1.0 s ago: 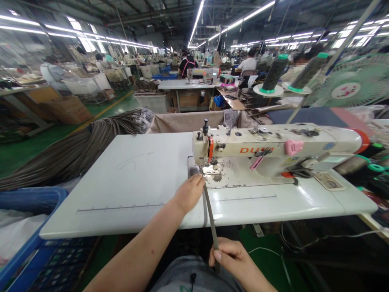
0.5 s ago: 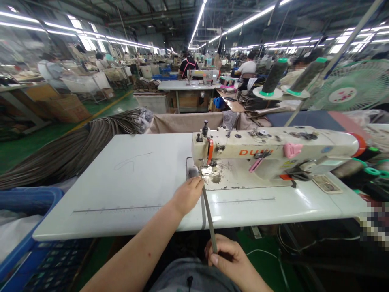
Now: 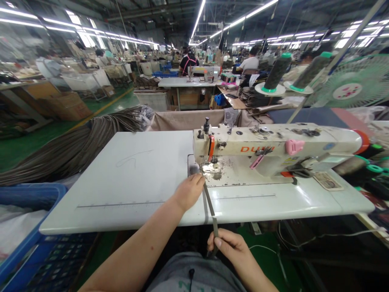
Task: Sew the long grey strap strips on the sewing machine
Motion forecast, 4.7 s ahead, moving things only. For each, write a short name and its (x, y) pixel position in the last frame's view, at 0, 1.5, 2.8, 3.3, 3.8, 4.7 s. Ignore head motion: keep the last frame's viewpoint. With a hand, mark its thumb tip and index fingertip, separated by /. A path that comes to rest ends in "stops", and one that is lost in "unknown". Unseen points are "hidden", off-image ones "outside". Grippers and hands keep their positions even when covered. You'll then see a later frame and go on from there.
right hand: (213, 236)/(209, 244) (214, 239)/(211, 257) (213, 234)/(209, 248) (213, 235)/(210, 250) (212, 238)/(209, 254) (211, 233)/(208, 243)

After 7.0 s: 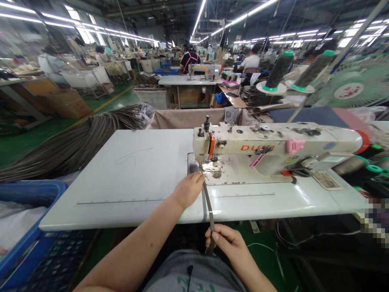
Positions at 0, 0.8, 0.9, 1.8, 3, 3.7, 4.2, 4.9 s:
long grey strap strip: (210, 208) (210, 209) (210, 208) (209, 207) (210, 208) (209, 208) (205, 201) (209, 209)
right hand: (211, 232)/(207, 238) (211, 233)/(208, 245) (211, 233)/(208, 246) (210, 232)/(208, 236) (212, 232)/(208, 246) (213, 239)/(210, 248) (203, 230)/(205, 229) (210, 237)/(207, 252)

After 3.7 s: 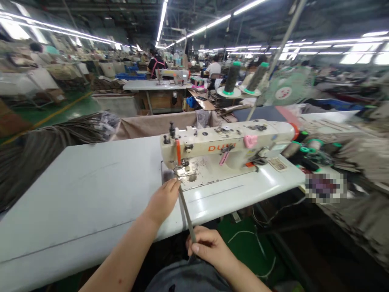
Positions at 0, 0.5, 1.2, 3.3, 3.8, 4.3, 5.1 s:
long grey strap strip: (187, 213) (183, 206) (186, 214) (186, 197) (189, 209) stops
right hand: (190, 245)/(189, 255) (182, 238)/(185, 237) (188, 244)/(187, 260) unknown

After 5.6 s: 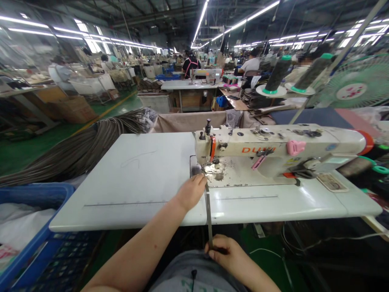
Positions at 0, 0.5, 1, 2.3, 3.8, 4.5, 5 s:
right hand: (207, 250)/(206, 256) (216, 239)/(214, 250) (215, 241)/(215, 249) (216, 232)/(212, 247) (215, 239)/(209, 241) (216, 237)/(212, 250) (215, 235)/(213, 250)

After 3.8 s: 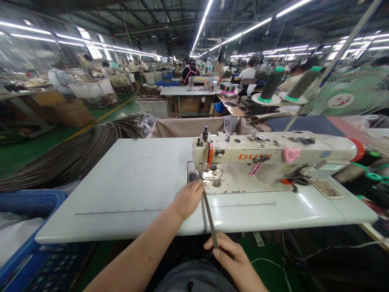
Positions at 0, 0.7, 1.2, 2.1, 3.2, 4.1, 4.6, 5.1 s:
long grey strap strip: (210, 217) (209, 219) (210, 219) (210, 219) (209, 218) (208, 215) (196, 214) (170, 201)
left hand: (201, 191)/(205, 187) (201, 191)/(204, 187) (201, 191)/(204, 189) (201, 191)/(206, 188) (202, 192)/(204, 189) (201, 191)/(205, 187) (197, 186)/(201, 183) (170, 226)/(176, 219)
right hand: (212, 249)/(206, 252) (213, 248)/(209, 262) (212, 245)/(210, 262) (211, 250)/(211, 257) (211, 241)/(207, 254) (207, 241)/(205, 257) (198, 265)/(199, 280) unknown

